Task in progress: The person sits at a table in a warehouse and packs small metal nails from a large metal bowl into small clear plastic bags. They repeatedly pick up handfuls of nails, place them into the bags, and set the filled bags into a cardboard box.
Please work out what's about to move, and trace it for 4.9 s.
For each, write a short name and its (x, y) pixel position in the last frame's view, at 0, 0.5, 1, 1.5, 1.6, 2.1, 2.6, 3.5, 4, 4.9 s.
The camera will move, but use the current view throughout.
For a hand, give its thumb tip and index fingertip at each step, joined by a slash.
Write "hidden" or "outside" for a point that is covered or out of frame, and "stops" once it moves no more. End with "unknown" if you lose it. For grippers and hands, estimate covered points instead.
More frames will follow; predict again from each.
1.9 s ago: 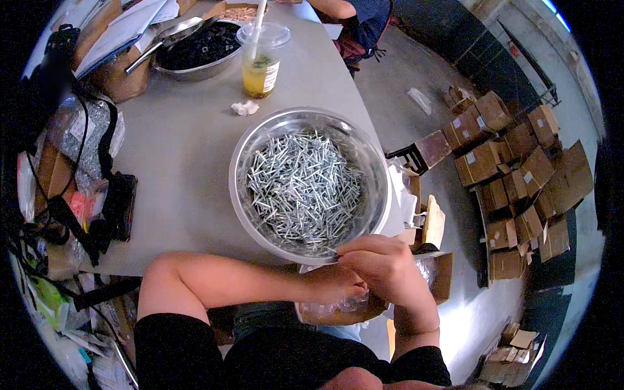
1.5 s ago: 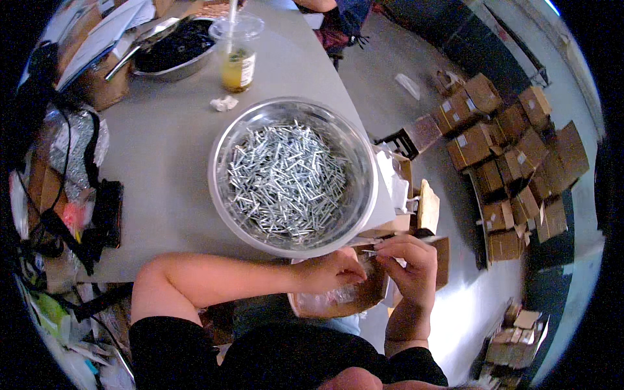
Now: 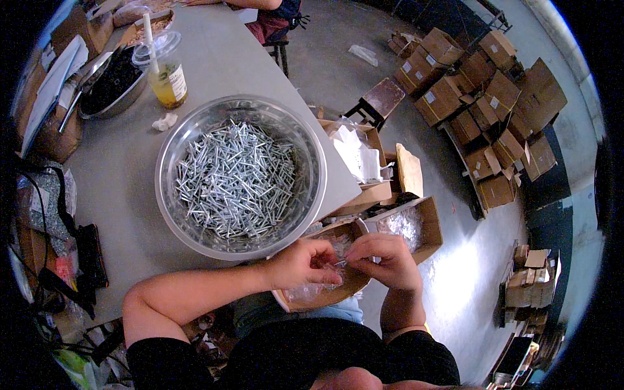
left hand: (340, 283)/(332, 268) (336, 282)/(335, 260) (341, 288)/(330, 267) (331, 258)/(329, 252) (329, 259)/(327, 254) (329, 259)/(328, 250) (327, 265)/(328, 254) (331, 264)/(332, 262) (335, 268)/(337, 260) (338, 262)/(336, 258)
right hand: (353, 265)/(352, 259) (327, 279)/(316, 264) (342, 278)/(341, 267) (344, 259)/(346, 252) (341, 259)/(342, 254) (390, 240)/(394, 233) (336, 273)/(337, 261) (319, 256)/(309, 225) (287, 254)/(277, 234) (319, 240)/(312, 233)

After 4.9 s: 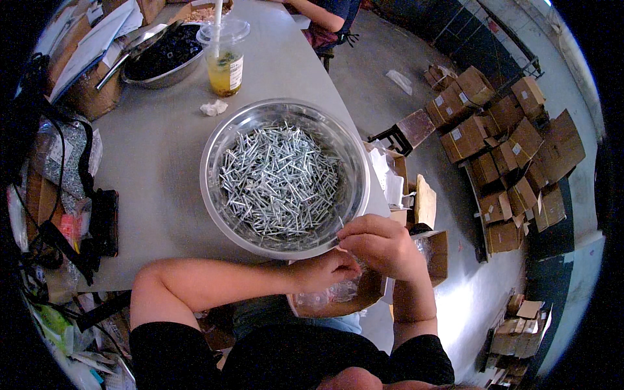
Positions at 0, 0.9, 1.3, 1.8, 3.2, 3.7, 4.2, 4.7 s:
small clear plastic bag: (359, 266) (360, 264) (358, 270) (346, 278) (352, 274) hidden hidden hidden
pinch of silver nails: (336, 237) (365, 253) (363, 271) (346, 279) hidden hidden hidden hidden
left hand: (356, 277)/(354, 273) (355, 283)/(358, 273) (357, 292)/(351, 281) (360, 296)/(365, 280) (352, 270)/(349, 265) (351, 270)/(353, 261) (347, 276)/(348, 265) (348, 279)/(352, 273)
right hand: (352, 251)/(347, 244) (373, 268)/(379, 265) (372, 273)/(375, 269) (356, 281)/(357, 277) (357, 272)/(360, 265) (385, 274)/(389, 269) (340, 287)/(340, 276) (358, 276)/(368, 258)

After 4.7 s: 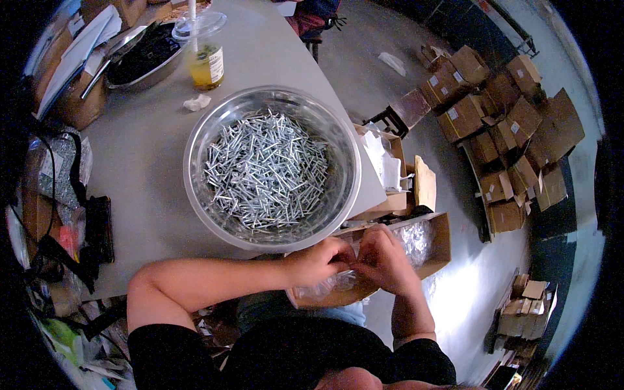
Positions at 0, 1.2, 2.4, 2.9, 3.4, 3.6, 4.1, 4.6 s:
pinch of silver nails: hidden (308, 217) (343, 267) hidden hidden hidden hidden hidden
left hand: (347, 268)/(350, 262) (356, 273)/(350, 267) (359, 290)/(354, 265) (353, 257)/(350, 252) (352, 252)/(349, 250) (351, 254)/(352, 245) (349, 256)/(350, 246) (350, 263)/(353, 259)
right hand: (357, 264)/(365, 246) (333, 229)/(323, 221) (351, 276)/(350, 262) (358, 261)/(363, 256) (403, 253)/(410, 255) (387, 257)/(393, 253) (348, 262)/(345, 257) (364, 262)/(364, 254)

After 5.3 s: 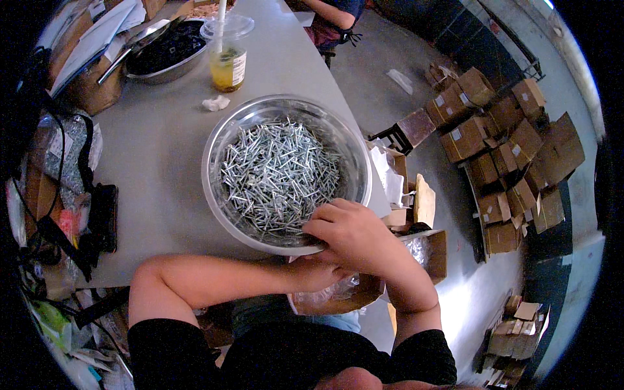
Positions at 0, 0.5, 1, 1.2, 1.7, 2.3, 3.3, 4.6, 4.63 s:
small clear plastic bag: (359, 265) (359, 261) (359, 262) (360, 261) (357, 267) (347, 277) (356, 274) hidden hidden
pinch of silver nails: hidden (320, 233) (364, 252) (364, 258) (361, 267) (347, 278) hidden hidden hidden
left hand: (354, 274)/(354, 267) (356, 278)/(351, 276) (358, 280)/(355, 275) (360, 280)/(353, 275) (358, 284)/(345, 275) (355, 301)/(350, 281) (351, 267)/(350, 261) (350, 271)/(349, 266) (350, 272)/(350, 267)
right hand: (316, 256)/(310, 230) (338, 238)/(331, 230) (366, 257)/(371, 248) (368, 265)/(373, 256) (366, 272)/(370, 262) (353, 288)/(352, 272) (359, 277)/(365, 270) (363, 261)/(373, 247) (363, 257)/(372, 241)

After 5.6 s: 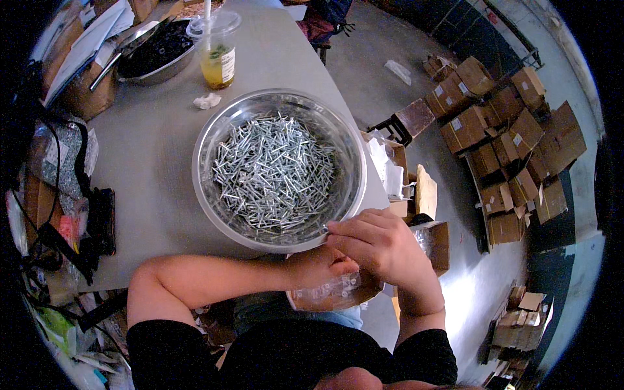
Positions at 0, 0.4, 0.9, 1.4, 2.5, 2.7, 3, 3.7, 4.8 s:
small clear plastic bag: (358, 257) (359, 257) (354, 260) (342, 269) (347, 266) (349, 262) (347, 266) hidden hidden
small clear plastic bag: hidden hidden hidden hidden hidden hidden hidden (334, 252) (331, 283)
pinch of silver nails: (327, 230) (367, 253) (361, 265) (340, 269) hidden hidden hidden hidden hidden
left hand: (355, 268)/(348, 269) (354, 271)/(352, 265) (351, 280)/(338, 271) (350, 283)/(344, 267) (344, 263)/(343, 260) (346, 261)/(343, 260) (341, 265)/(341, 262) (339, 256)/(341, 249) (355, 279)/(358, 273)
right hand: (348, 254)/(338, 240) (375, 260)/(375, 254) (370, 269)/(371, 260) (353, 277)/(350, 266) (353, 267)/(358, 259) (357, 272)/(359, 262) (353, 274)/(354, 267) (340, 259)/(347, 258) (312, 259)/(310, 226)

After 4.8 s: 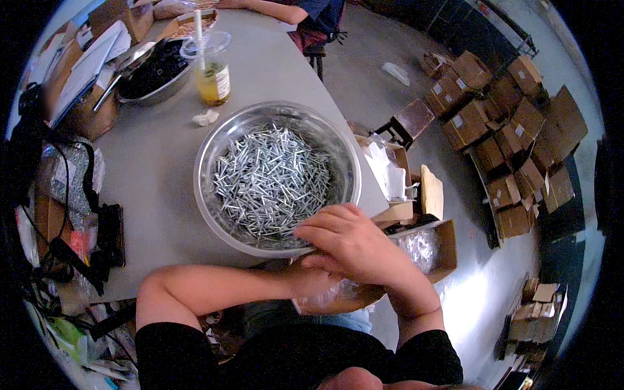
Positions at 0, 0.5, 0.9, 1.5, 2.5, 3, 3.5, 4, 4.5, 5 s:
small clear plastic bag: (334, 287) (345, 277) (356, 268) (363, 270) (347, 270) (354, 267) hidden hidden hidden hidden
pinch of silver nails: hidden hidden hidden (327, 250) (345, 273) hidden hidden hidden hidden hidden
left hand: (358, 282)/(361, 276) (363, 280)/(363, 274) (361, 271)/(358, 266) (363, 279)/(360, 267) (362, 291)/(360, 266) (352, 264)/(352, 258) (352, 264)/(353, 253) (350, 269)/(351, 259) (337, 277)/(344, 268) (351, 270)/(351, 262)
right hand: (312, 263)/(307, 232) (294, 268)/(292, 232) (300, 265)/(300, 235) (337, 258)/(334, 246) (353, 277)/(351, 268) (360, 264)/(363, 258) (394, 261)/(398, 256) (350, 277)/(348, 273) (364, 269)/(366, 264) (371, 262)/(374, 258)

